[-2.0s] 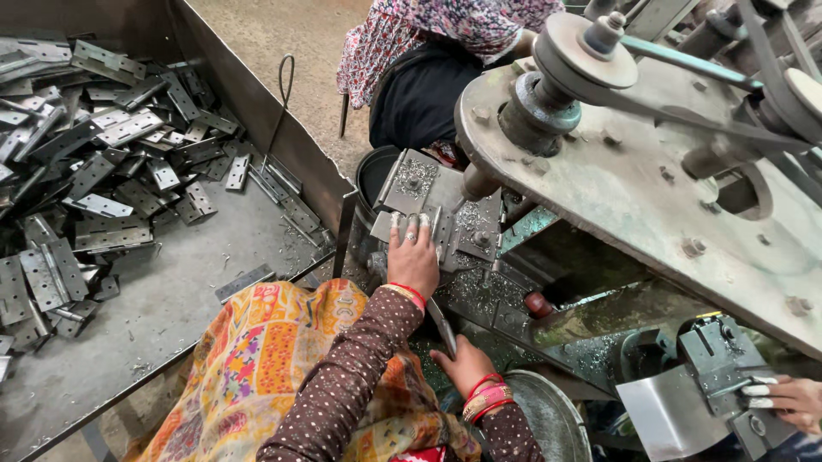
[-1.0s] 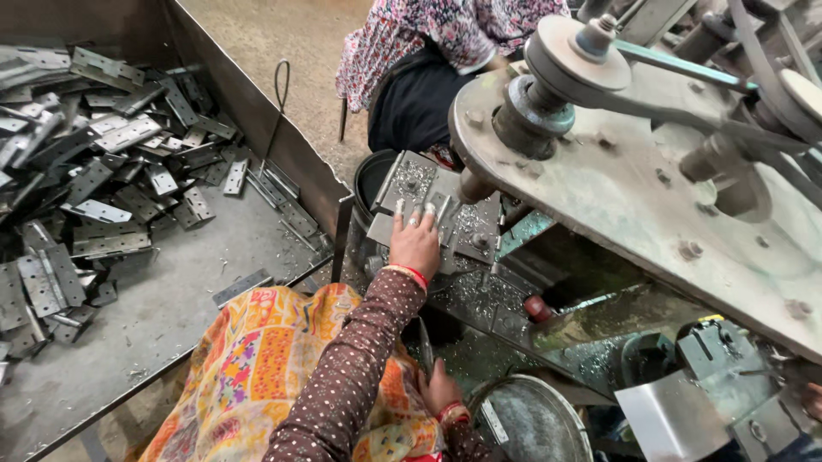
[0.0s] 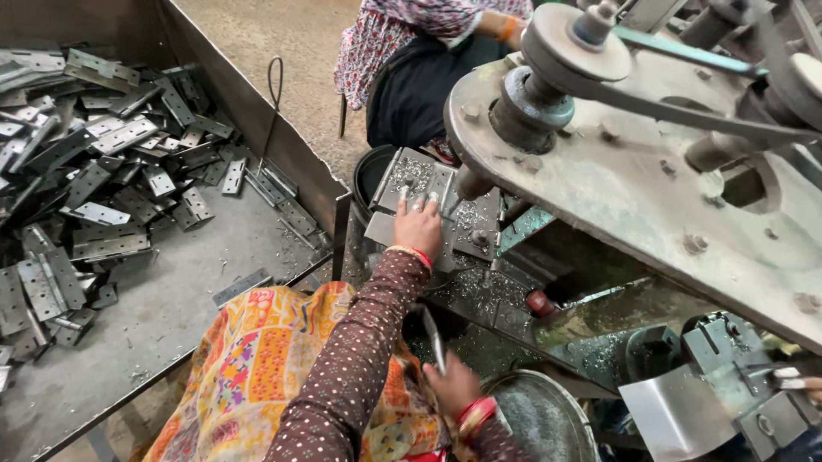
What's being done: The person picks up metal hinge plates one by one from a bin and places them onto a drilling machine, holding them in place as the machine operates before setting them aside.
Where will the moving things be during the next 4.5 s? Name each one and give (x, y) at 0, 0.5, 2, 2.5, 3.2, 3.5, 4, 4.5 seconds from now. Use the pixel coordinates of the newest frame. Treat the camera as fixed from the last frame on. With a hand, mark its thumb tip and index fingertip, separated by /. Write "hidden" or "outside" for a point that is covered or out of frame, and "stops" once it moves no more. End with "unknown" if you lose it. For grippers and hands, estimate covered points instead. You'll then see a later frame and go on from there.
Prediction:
small steel hinge: (441, 193) (439, 225) (432, 222) (435, 214) (436, 206) (437, 192) stops
left hand: (434, 223)/(436, 215) (432, 260)/(432, 244) (425, 249)/(424, 234) (433, 238)/(429, 226) (427, 246)/(426, 234) (432, 233)/(431, 226) stops

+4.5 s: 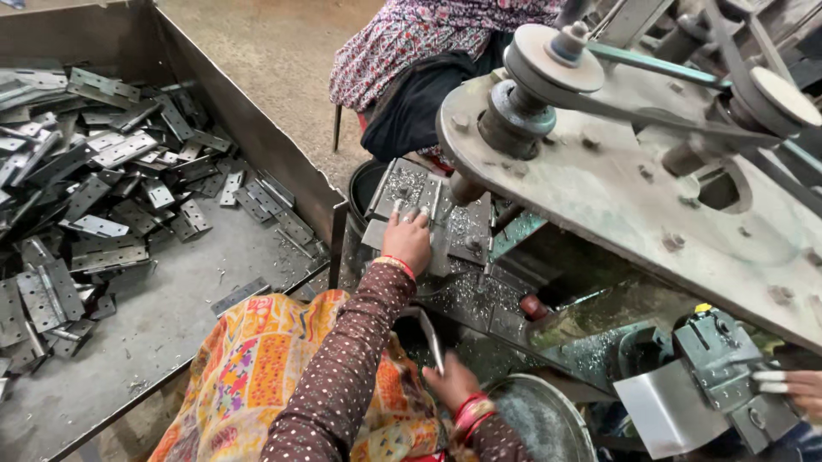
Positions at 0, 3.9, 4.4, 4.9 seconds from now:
large open steel hinge: hidden (93, 393) (64, 386) (95, 363)
left hand: (423, 238)/(424, 234) (141, 343)/(120, 336) (82, 373)/(59, 369) (112, 371)/(86, 353)

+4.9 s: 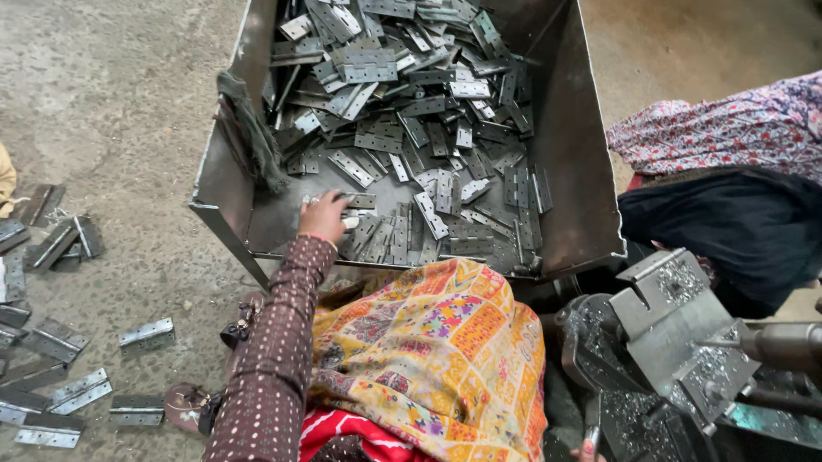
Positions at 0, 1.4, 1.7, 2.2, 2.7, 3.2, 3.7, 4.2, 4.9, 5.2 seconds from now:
metal drill feed lever: hidden (575, 424) (573, 428) (536, 420) (536, 420) (546, 412) (546, 420) (543, 419) (557, 423) (558, 425)
small steel hinge: hidden (633, 331) (627, 346) (641, 335) (643, 334) (646, 327) (652, 324) (658, 322) (638, 342) (632, 377)
left hand: (349, 222)/(347, 197) (630, 369)/(651, 352) (630, 374)/(647, 351) (640, 359)/(645, 348) (642, 356)/(647, 344) (643, 350)/(643, 342) (642, 348)/(648, 340) (643, 345)/(647, 339) (632, 375)/(639, 362) (650, 394)/(659, 388)

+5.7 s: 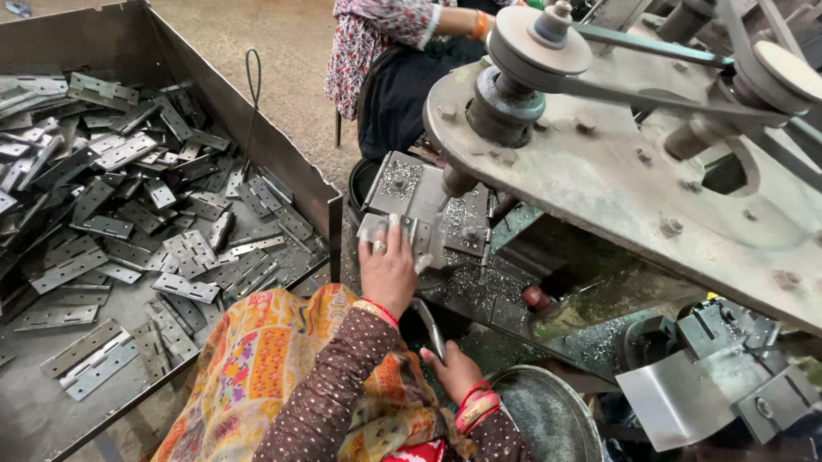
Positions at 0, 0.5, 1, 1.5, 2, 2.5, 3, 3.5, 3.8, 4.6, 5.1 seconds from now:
metal drill feed lever: (433, 331) (428, 339) (429, 331) (427, 336) (425, 338) (426, 339) (450, 332) (449, 331) (436, 332) (433, 331) (426, 345)
small steel hinge: (396, 232) (418, 217) (421, 211) (421, 204) (420, 197) (420, 194) (428, 190) stops
small steel hinge: hidden hidden hidden hidden hidden hidden hidden (176, 253) (219, 218) (421, 229) (419, 224)
left hand: (418, 263)/(408, 237) (415, 241)/(414, 229) (416, 240)/(416, 229) (414, 232)/(415, 222) (410, 231)/(411, 222) (420, 236)/(417, 234) (190, 258)/(175, 249) (195, 263)/(193, 258) (226, 235)/(227, 221) (416, 258)/(415, 242) (413, 253)/(412, 240)

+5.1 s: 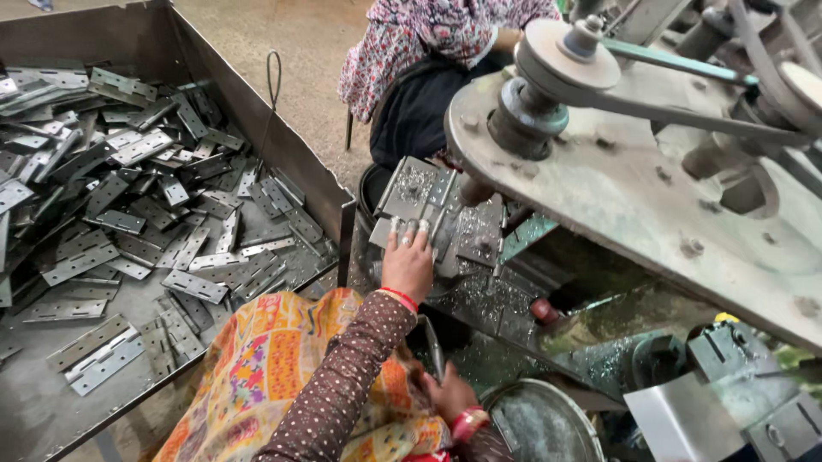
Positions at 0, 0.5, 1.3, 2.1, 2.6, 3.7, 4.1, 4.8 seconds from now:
metal drill feed lever: (434, 349) (433, 353) (437, 344) (442, 340) (438, 338) (442, 345) (449, 338) (442, 338)
small steel hinge: (433, 227) (437, 218) (440, 195) (436, 265) (437, 240) (430, 219) (434, 230) (441, 218)
left hand: (427, 256)/(426, 243) (428, 248)/(429, 238) (433, 230)/(435, 223) (437, 281)/(437, 267) (431, 260)/(427, 239) (434, 248)/(433, 240) (438, 249)/(438, 241) (435, 244)/(432, 233)

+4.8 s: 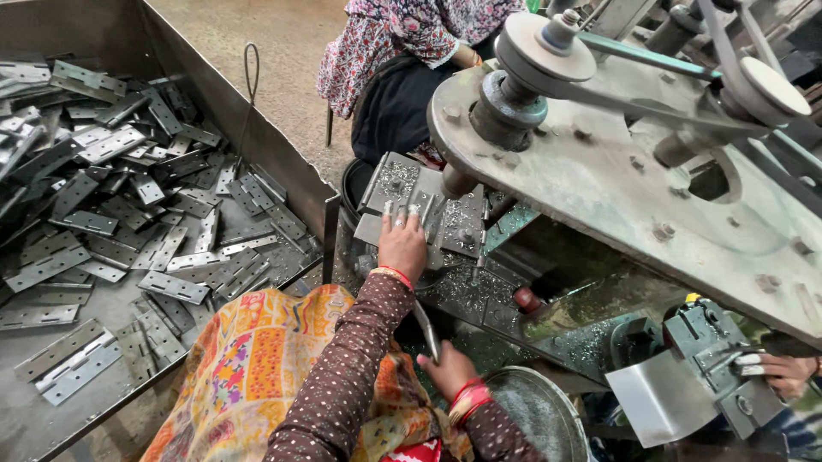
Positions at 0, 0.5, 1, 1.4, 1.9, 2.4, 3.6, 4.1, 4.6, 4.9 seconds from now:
metal drill feed lever: (428, 331) (432, 334) (427, 334) (424, 340) (451, 335) (452, 334) (437, 333) stops
small steel hinge: (425, 212) (429, 206) (428, 203) (424, 199) (438, 196) stops
small steel hinge: hidden hidden hidden hidden hidden (173, 283) (366, 212) (403, 229) (397, 229) (431, 238)
left hand: (419, 238)/(417, 227) (421, 236)/(419, 222) (418, 235)/(419, 225) (422, 238)/(419, 240) (202, 277)/(207, 271) (189, 295)/(198, 279) (377, 229)/(392, 215) (375, 244)/(386, 225) (409, 250)/(388, 226) (431, 263)/(423, 241)
right hand: (420, 360)/(439, 358) (422, 367)/(442, 363) (422, 365)/(444, 357) (413, 367)/(432, 361) (435, 354)/(449, 355) stops

